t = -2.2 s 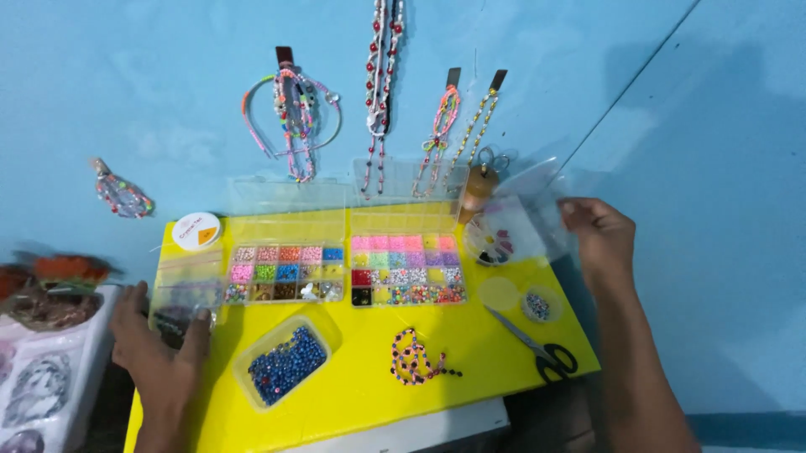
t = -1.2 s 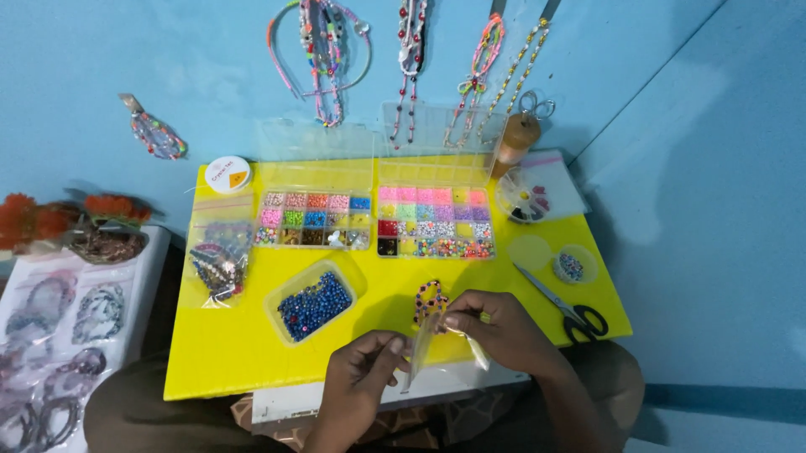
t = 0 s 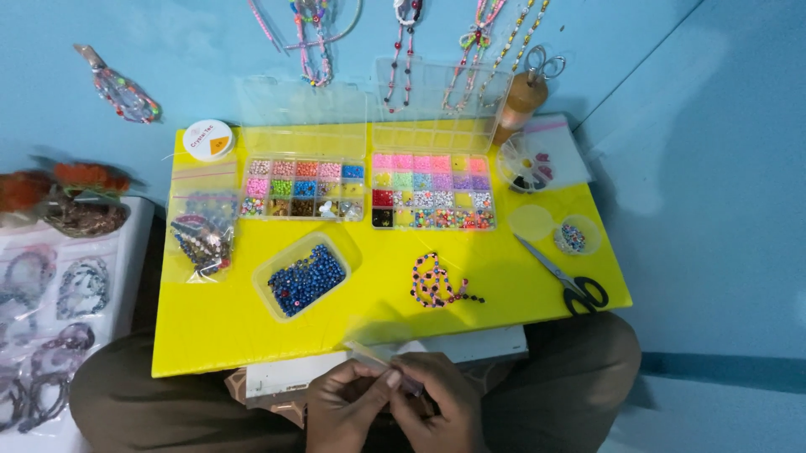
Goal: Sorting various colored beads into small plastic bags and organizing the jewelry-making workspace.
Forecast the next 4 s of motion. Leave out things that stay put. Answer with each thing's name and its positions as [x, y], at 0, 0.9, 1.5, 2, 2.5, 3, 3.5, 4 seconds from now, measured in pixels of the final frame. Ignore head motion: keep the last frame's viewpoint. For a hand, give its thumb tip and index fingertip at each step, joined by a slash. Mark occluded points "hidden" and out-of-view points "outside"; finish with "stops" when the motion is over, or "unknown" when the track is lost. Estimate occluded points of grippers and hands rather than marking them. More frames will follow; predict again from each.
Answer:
small clear zip bag: [380, 357] [392, 340] [413, 337] [400, 326] [388, 323] [381, 337] [392, 336] [403, 335]
left hand: [396, 375]/[396, 375] [405, 370]/[404, 378] [417, 378]/[416, 354] [393, 375]/[401, 352] [390, 364]/[403, 355] [398, 370]/[402, 381] [405, 370]/[405, 387] [410, 400]/[413, 402]
right hand: [393, 380]/[393, 359] [418, 372]/[417, 378] [411, 372]/[428, 396] [394, 378]/[397, 370] [407, 371]/[406, 359] [412, 373]/[403, 359] [422, 371]/[419, 364] [419, 353]/[415, 339]

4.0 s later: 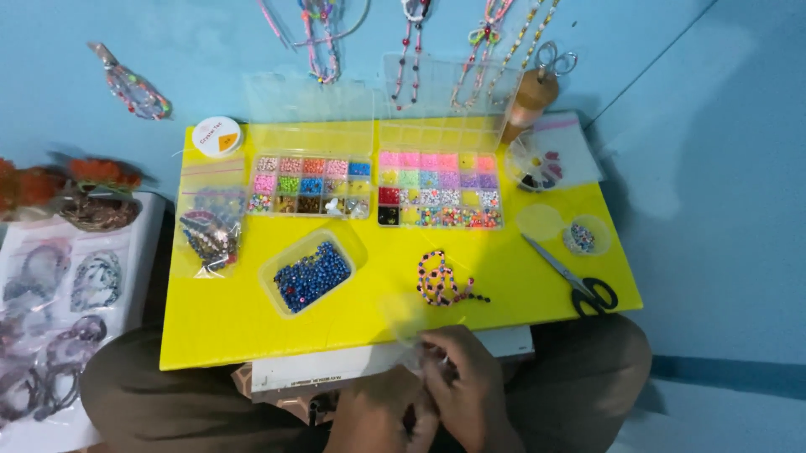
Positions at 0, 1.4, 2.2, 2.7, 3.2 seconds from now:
small clear zip bag: [408, 332] [378, 322] [388, 316] [389, 316] [400, 317]
left hand: [414, 397]/[416, 400] [389, 315]/[390, 280] [408, 345]/[419, 300] [412, 338]/[418, 298] [417, 355]/[432, 309]
right hand: [424, 350]/[420, 337] [390, 423]/[402, 370] [391, 403]/[384, 358] [392, 407]/[386, 371] [408, 385]/[387, 349]

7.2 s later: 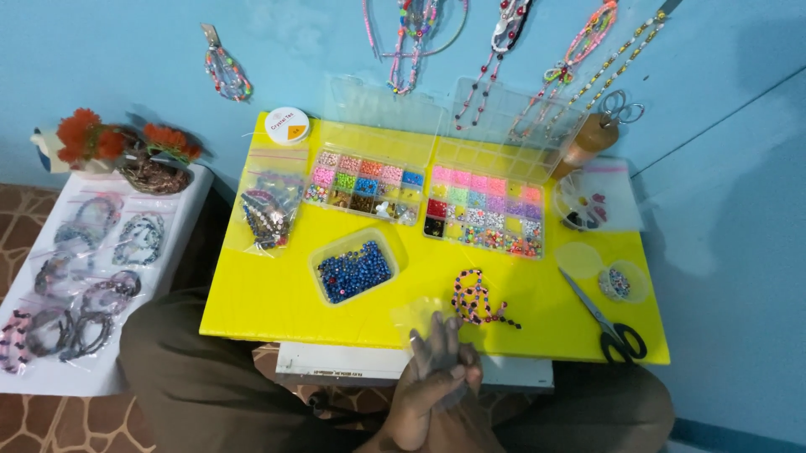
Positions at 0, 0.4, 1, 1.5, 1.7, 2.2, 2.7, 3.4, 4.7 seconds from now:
small clear zip bag: [432, 352] [441, 355] [443, 395] [451, 371] [437, 364] [407, 350] [414, 351] [436, 330] [452, 339]
pink and dark beaded necklace: [477, 299] [477, 299] [477, 299] [477, 299] [477, 299] [477, 299] [472, 299] [493, 311] [494, 337]
left hand: [461, 371]/[455, 327] [435, 339]/[430, 297] [439, 326]/[437, 329] [453, 362]/[449, 304] [465, 355]/[465, 313] [411, 321]/[416, 290] [423, 330]/[424, 298] [466, 332]/[463, 286] [484, 346]/[490, 295]

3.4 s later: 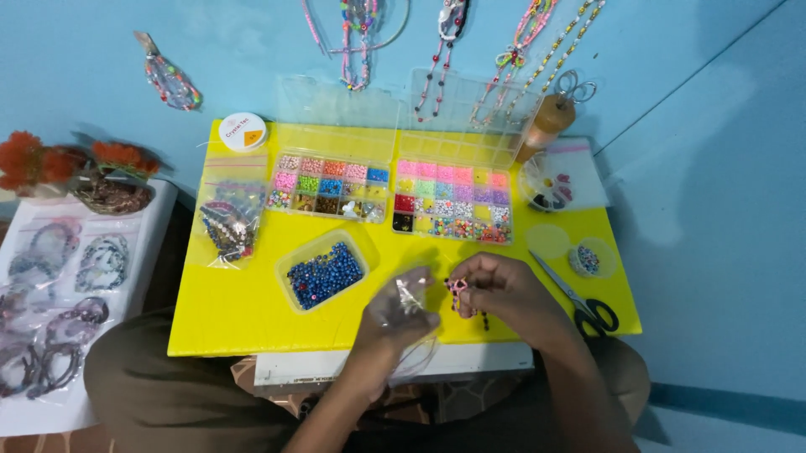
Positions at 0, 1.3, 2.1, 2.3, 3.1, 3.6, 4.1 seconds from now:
small clear zip bag: [408, 322] [422, 329] [410, 310] [421, 303] [432, 302] [435, 305] [443, 312]
pink and dark beaded necklace: [463, 297] [464, 324] [506, 302] [513, 321] [481, 346] [478, 361] [464, 350]
left hand: [437, 321]/[432, 275] [454, 332]/[457, 282] [393, 269]/[420, 259] [397, 262]/[429, 261] [404, 263]/[434, 272] [403, 264]/[436, 271] [415, 266]/[448, 280]
right hand: [461, 295]/[451, 283] [466, 331]/[471, 330] [521, 297]/[526, 316] [528, 323]/[525, 341] [483, 368]/[487, 373] [483, 384]/[482, 379] [470, 377]/[475, 376]

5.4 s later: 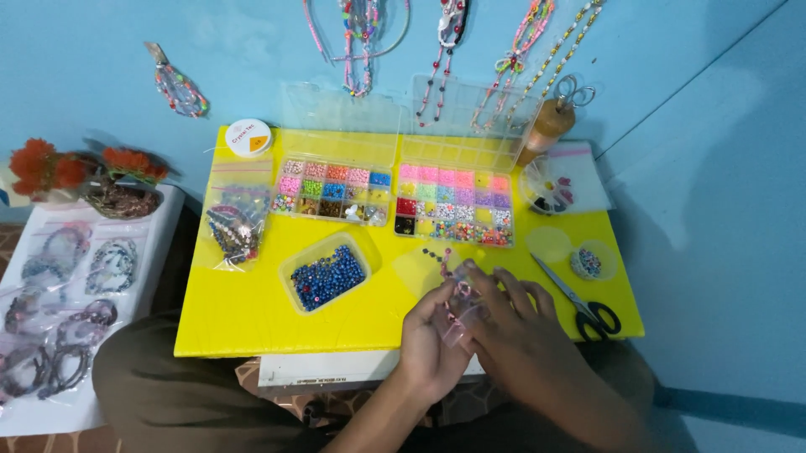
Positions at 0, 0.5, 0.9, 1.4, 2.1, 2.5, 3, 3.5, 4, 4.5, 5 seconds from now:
small clear zip bag: [443, 292] [449, 295] [458, 301] [479, 312] [477, 335] [458, 297] [458, 293] [455, 292] [451, 293] [456, 291] [446, 289]
pink and dark beaded necklace: [456, 296] [458, 300] [470, 304] [489, 318] [479, 327] [458, 296] [458, 289] [454, 288] [451, 290] [459, 289] [447, 284]
left hand: [449, 283]/[468, 280] [453, 289]/[479, 262] [472, 305]/[493, 277] [460, 324]/[467, 312] [477, 318]/[484, 322] [447, 280]/[462, 282] [443, 262]/[462, 270] [444, 258]/[460, 258] [439, 257]/[454, 259] [447, 264]/[455, 263] [432, 252]/[445, 257]
right hand: [475, 337]/[464, 318] [504, 344]/[496, 315] [481, 328]/[475, 317] [512, 330]/[504, 308] [481, 290]/[471, 289] [479, 270]/[475, 269] [480, 266]/[472, 259] [472, 279]/[470, 272] [473, 270]/[469, 268] [481, 269]/[476, 250] [482, 267]/[477, 263]

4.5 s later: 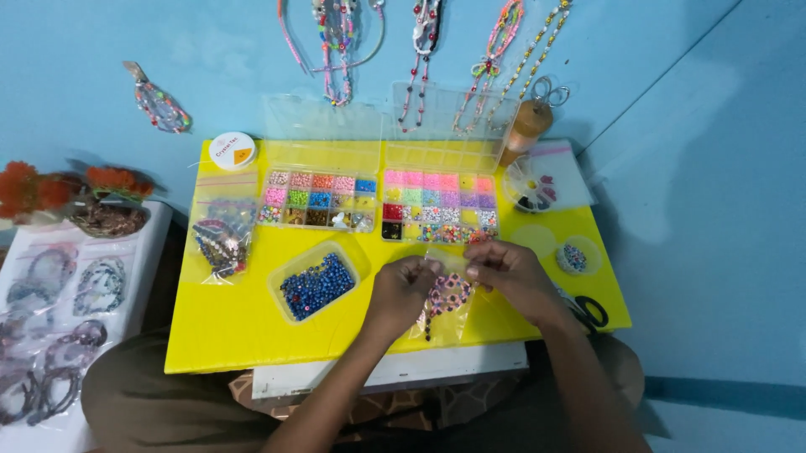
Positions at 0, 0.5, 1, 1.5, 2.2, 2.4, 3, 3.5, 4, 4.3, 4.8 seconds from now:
left hand: [433, 270]/[442, 269] [419, 259]/[432, 263] [416, 254]/[431, 264] [417, 254]/[433, 266] [421, 256]/[434, 270] [420, 256]/[435, 270] [420, 256]/[437, 268] [423, 258]/[436, 265] [421, 262]/[431, 263] stops
right hand: [467, 273]/[462, 255] [469, 271]/[464, 267] [468, 268]/[464, 270] [461, 270]/[459, 271] [451, 265]/[451, 268] [451, 265]/[452, 266] [443, 266]/[445, 266] [436, 264]/[436, 268] stops

